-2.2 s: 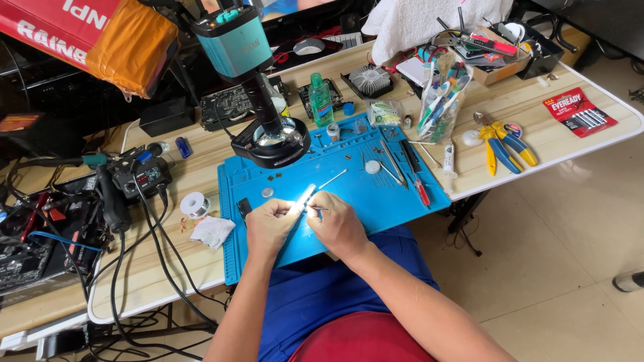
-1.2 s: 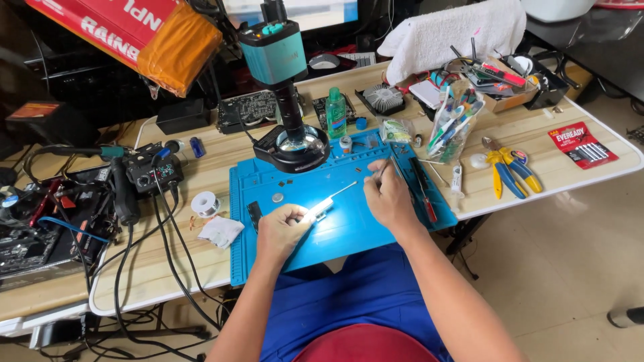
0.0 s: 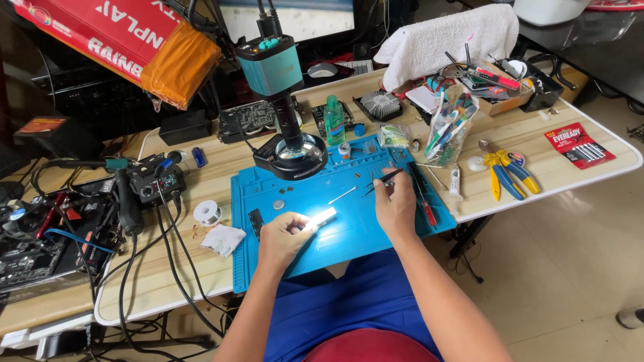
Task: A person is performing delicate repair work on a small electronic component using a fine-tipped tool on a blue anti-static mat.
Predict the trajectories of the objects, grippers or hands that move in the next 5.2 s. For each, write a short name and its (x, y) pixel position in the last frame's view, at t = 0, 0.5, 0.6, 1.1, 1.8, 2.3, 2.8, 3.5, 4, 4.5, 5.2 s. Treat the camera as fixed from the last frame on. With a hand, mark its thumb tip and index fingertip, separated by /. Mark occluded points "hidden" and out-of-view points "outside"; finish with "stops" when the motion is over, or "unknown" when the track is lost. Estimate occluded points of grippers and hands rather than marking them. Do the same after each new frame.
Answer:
black fine-tipped tweezers: (384, 179) (367, 185) (365, 186) (350, 186) (365, 186) (334, 210) (337, 212) (333, 209) stops
left hand: (314, 228)/(307, 223) (317, 232)/(308, 225) (317, 233)/(309, 225) (317, 229)/(308, 224) (309, 227)/(308, 223) (305, 233)/(307, 236) (308, 230)/(299, 225) (246, 191)/(240, 189) (298, 144)/(270, 124) (296, 138)/(277, 123) (297, 137)/(279, 124)
right hand: (378, 182)/(386, 171) (353, 193)/(355, 191) (350, 193)/(353, 192) (336, 194)/(338, 194) (357, 196)/(353, 200) (338, 218)/(342, 222) (335, 223)/(332, 213) (339, 218)/(338, 216) stops

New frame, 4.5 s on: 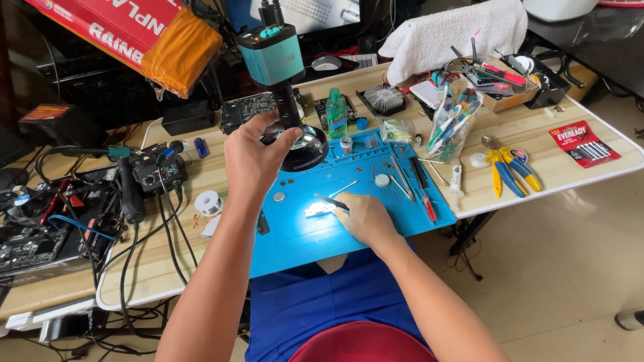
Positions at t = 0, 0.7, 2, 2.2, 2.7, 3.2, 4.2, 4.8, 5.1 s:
black fine-tipped tweezers: (334, 202) (333, 202) (333, 204) (333, 204) (332, 204) (332, 203) (332, 204) (389, 172) (387, 173)
left hand: (298, 130)/(279, 115) (298, 129)/(280, 116) (298, 130)/(279, 118) (298, 130)/(280, 117) (300, 130)/(280, 118) (300, 129)/(281, 118) (300, 129)/(281, 118) (252, 181)/(245, 175) (290, 221)/(285, 200)
right hand: (339, 211)/(338, 208) (338, 210)/(339, 210) (338, 210)/(342, 213) (337, 209)/(343, 214) (336, 211)/(340, 212) (337, 211)/(339, 209) (337, 212)/(338, 208) (384, 180)/(374, 183) (384, 179)/(372, 183)

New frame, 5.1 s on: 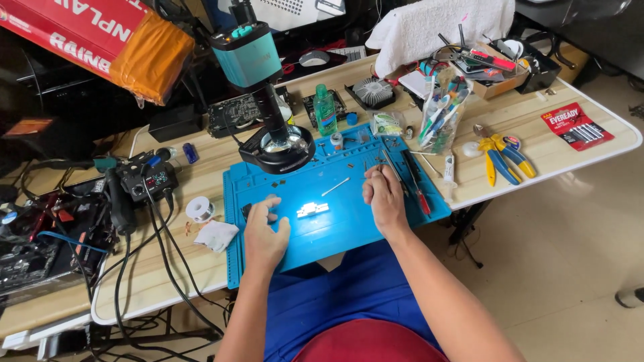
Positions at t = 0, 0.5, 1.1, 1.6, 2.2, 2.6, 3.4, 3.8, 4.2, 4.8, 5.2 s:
black fine-tipped tweezers: (379, 167) (377, 167) (375, 167) (374, 167) (365, 174) (338, 187) (330, 196) (331, 195) (330, 196) (362, 173) (359, 139)
left hand: (283, 222)/(277, 201) (295, 219)/(285, 200) (297, 220)/(292, 209) (299, 222)/(291, 204) (299, 219)/(295, 211) (299, 217)/(297, 214) (298, 217)/(297, 215) (296, 211)/(295, 222) (305, 223)/(298, 207) (307, 222)/(300, 217) (307, 222)/(300, 216)
right hand: (376, 173)/(365, 178) (373, 173)/(363, 179) (372, 175)/(362, 179) (371, 176)/(362, 180) (355, 184)/(356, 188) (340, 203)/(336, 197) (330, 206)/(328, 203) (332, 202)/(332, 207) (331, 201)/(346, 214) (347, 179)/(349, 197) (350, 144)/(338, 151)

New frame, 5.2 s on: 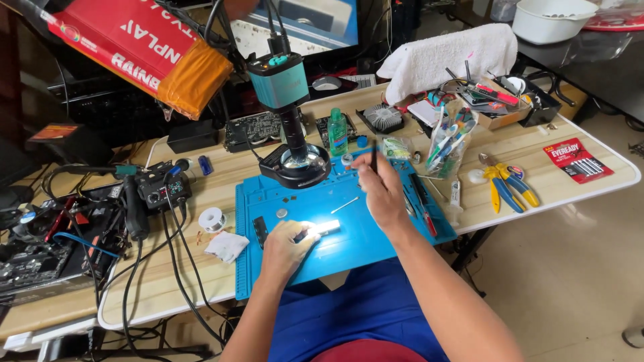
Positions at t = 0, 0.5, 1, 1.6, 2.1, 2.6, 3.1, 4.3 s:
black fine-tipped tweezers: (374, 159) (316, 139) (311, 141) (312, 141) (371, 197) (385, 222) (375, 217) (343, 202)
right hand: (365, 164)/(353, 170) (286, 151)/(306, 116) (294, 147)/(304, 128) (292, 147)/(305, 128) (365, 203)/(368, 215) (373, 231)/(370, 229) (363, 225)/(363, 222) (331, 213)/(329, 214)

